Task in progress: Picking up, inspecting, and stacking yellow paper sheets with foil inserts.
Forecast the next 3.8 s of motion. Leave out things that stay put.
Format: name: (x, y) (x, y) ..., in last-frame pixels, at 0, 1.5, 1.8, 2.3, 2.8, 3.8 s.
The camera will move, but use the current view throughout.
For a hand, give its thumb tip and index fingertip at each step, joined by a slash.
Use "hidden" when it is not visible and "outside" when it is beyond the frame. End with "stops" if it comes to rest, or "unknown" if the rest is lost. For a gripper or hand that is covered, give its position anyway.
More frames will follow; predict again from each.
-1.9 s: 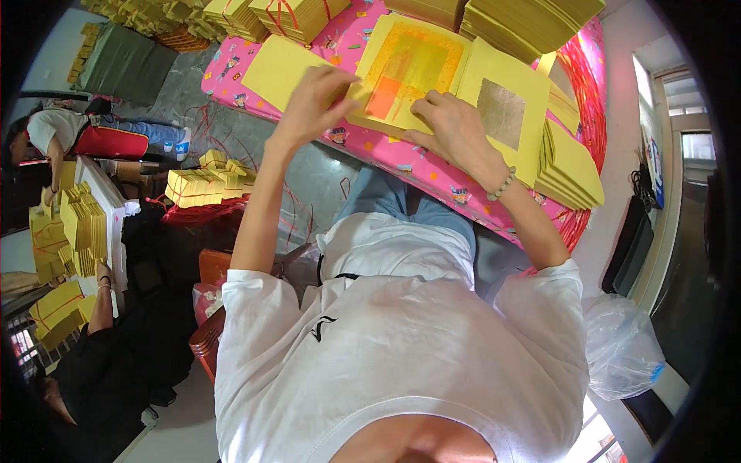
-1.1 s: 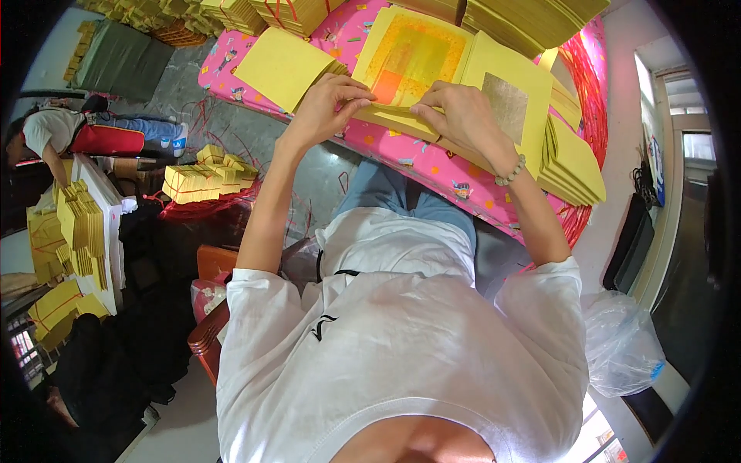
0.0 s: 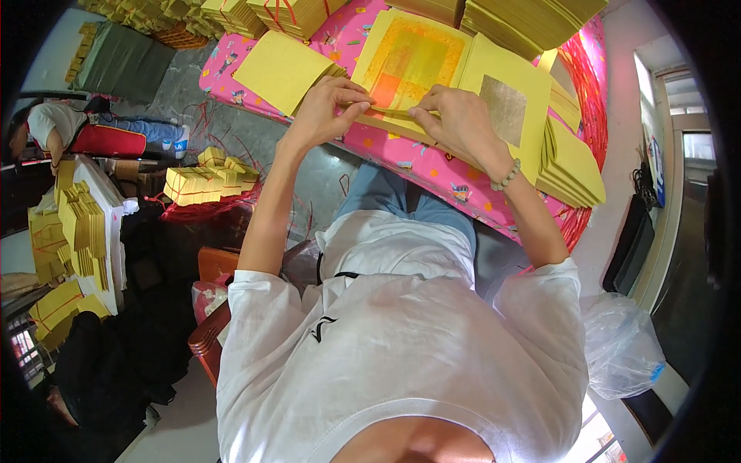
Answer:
yellow paper sheets with gold foil: (412, 63) (374, 55) (381, 57) (377, 60) (412, 79) (403, 52)
left hand: (366, 107)/(370, 102) (333, 83)/(332, 69) (330, 86)/(327, 73) (333, 87)/(324, 72) (381, 89)/(373, 58) (385, 65)/(375, 45)

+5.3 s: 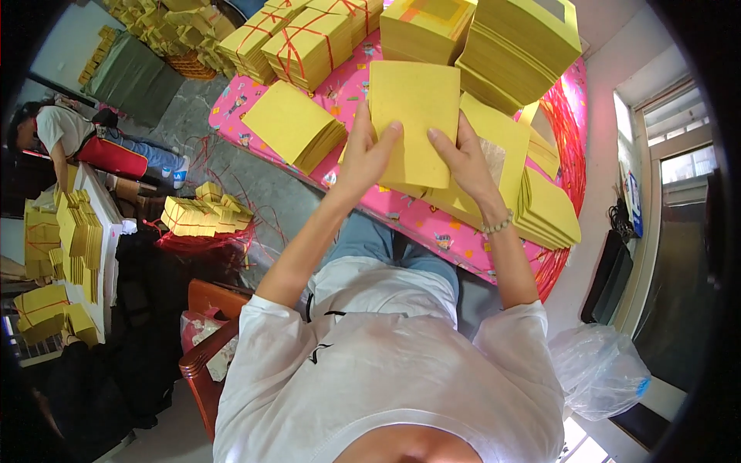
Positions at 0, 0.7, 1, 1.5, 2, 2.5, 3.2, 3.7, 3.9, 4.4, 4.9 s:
yellow paper sheets with gold foil: (413, 122) (423, 134) (418, 140) (417, 145) (408, 160) (399, 155) (389, 133) (368, 127) (374, 143) (360, 159) (287, 116)
left hand: (402, 121)/(392, 95) (404, 144)/(396, 121) (402, 151)/(395, 125) (404, 150)/(393, 118) (395, 156)/(390, 126) (383, 150)/(379, 119) (373, 127)/(370, 107) (351, 127)/(344, 110) (357, 141)/(352, 122) (343, 158)/(336, 137) (269, 122)/(266, 114)
right hand: (431, 131)/(433, 107) (437, 151)/(432, 131) (435, 154)/(429, 133) (440, 143)/(434, 126) (447, 123)/(439, 131) (423, 156)/(421, 169) (413, 155)/(413, 172) (408, 166)/(408, 178) (409, 138)/(410, 153) (391, 144)/(397, 160) (323, 110)/(329, 110)

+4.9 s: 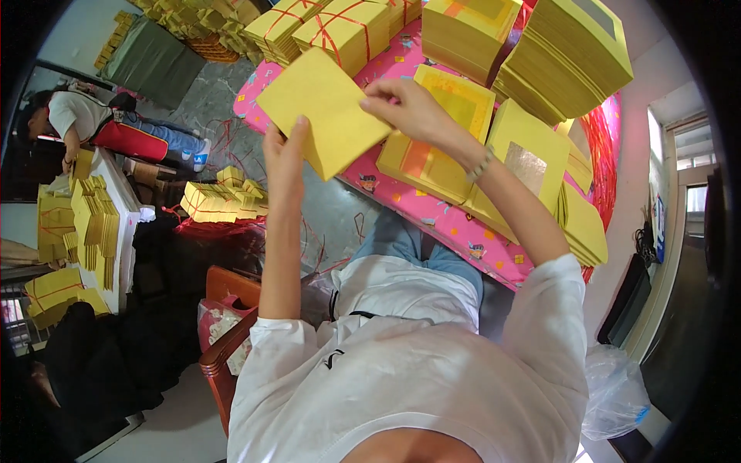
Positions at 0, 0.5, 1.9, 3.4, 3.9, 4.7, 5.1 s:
left hand: (302, 117)/(298, 107) (306, 115)/(303, 112) (305, 119)/(279, 118) (396, 174)/(395, 151) (397, 171)/(398, 163) stops
right hand: (363, 107)/(368, 106) (348, 101)/(355, 98) (428, 150)/(434, 137) (447, 140)/(457, 120) (439, 182)/(448, 171) (438, 170)/(447, 168) (438, 169)/(447, 168)

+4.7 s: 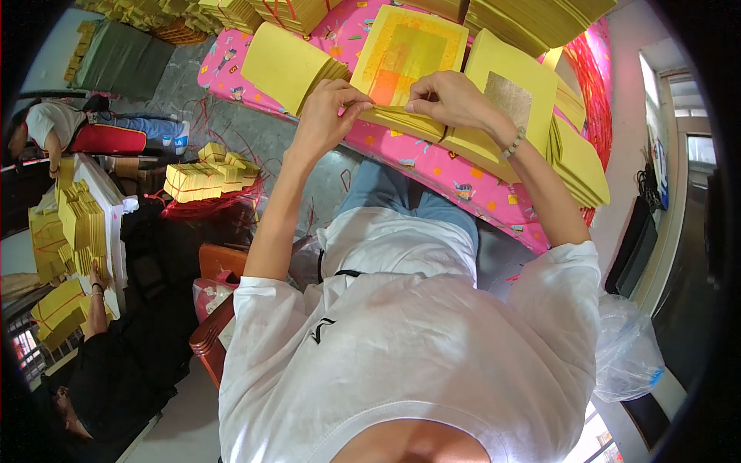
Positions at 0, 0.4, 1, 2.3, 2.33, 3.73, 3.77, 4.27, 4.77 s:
yellow paper sheets with gold foil: (410, 59) (410, 58) (412, 47) (425, 54) (427, 53) (428, 62) (426, 64) (437, 69) (441, 71)
left hand: (367, 106)/(367, 102) (368, 107)/(366, 101) (374, 82)/(384, 69) (387, 46)/(399, 35) (382, 42)/(402, 35) (394, 46)/(408, 39) (398, 47)/(408, 38) (419, 74)/(409, 41) (423, 74)/(412, 43)
right hand: (411, 107)/(421, 105) (411, 106)/(421, 105) (428, 73)/(442, 47) (440, 52)/(433, 43) (443, 51)/(434, 44) (443, 61)/(445, 43) (441, 63)/(444, 42) (446, 82)/(447, 60) (454, 75)/(456, 53)

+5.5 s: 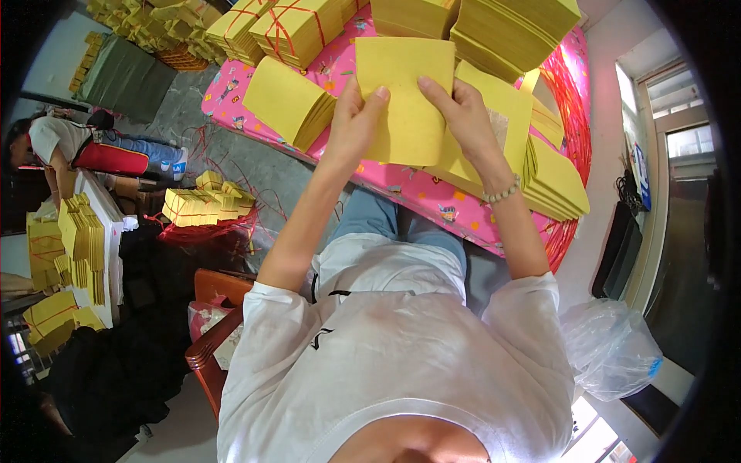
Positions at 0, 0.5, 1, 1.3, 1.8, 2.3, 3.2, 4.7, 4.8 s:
yellow paper sheets with gold foil: (403, 100) (393, 101) (391, 111) (390, 117) (371, 119) (333, 120) (268, 99) (286, 100) (287, 100)
left hand: (388, 87)/(386, 67) (376, 89)/(381, 82) (374, 98)/(375, 81) (372, 107)/(372, 87) (353, 110)/(353, 90) (312, 119)/(309, 103) (248, 105)/(249, 100) (277, 109)/(255, 116) (273, 111)/(247, 120)
right hand: (423, 80)/(415, 84) (415, 60)/(411, 68) (415, 89)/(412, 100) (412, 112)/(410, 119) (396, 127)/(392, 131) (368, 147)/(374, 151) (300, 89)/(311, 89) (308, 98)/(326, 98) (307, 98)/(325, 96)

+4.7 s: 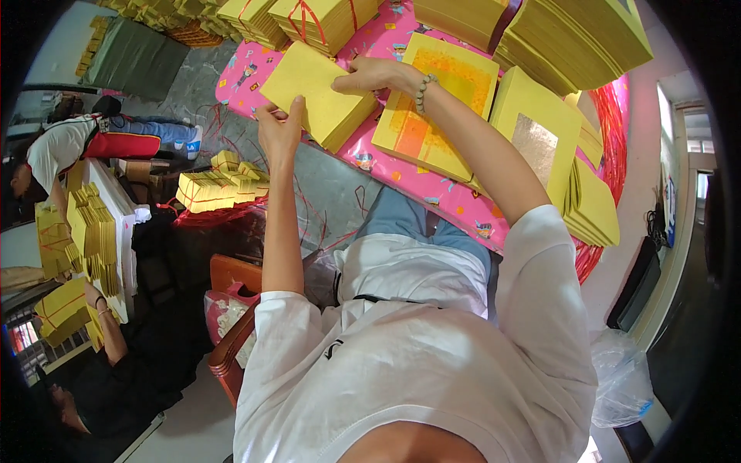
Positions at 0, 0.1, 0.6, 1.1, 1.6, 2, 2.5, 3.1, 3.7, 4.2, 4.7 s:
yellow paper sheets with gold foil: (310, 89) (311, 89) (292, 119) (293, 104) (473, 100) (556, 121) (575, 141) (586, 138) (625, 139) (624, 184) (596, 192)
stack of folded yellow paper: (321, 98) (320, 98) (302, 126) (333, 120) (553, 162) (610, 191) (612, 207) (611, 191) (628, 159) (620, 193) (594, 199)
left hand: (301, 99)/(275, 105) (296, 102)/(266, 110) (287, 126)/(292, 122) (280, 117)/(308, 103) (440, 99)/(477, 103) (528, 118)/(550, 133) (551, 138)/(560, 150) (578, 141)/(568, 128) (626, 183)/(583, 127) (558, 245)/(547, 223) (552, 231)/(552, 223)
right hand: (336, 89)/(356, 88) (335, 88)/(354, 86) (310, 120)/(330, 106) (398, 88)/(378, 90) (553, 159)/(546, 130) (600, 186)/(596, 162) (610, 203)/(608, 193) (635, 188)/(618, 165) (643, 151)/(622, 122) (637, 185)/(623, 158) (606, 190)/(592, 173)

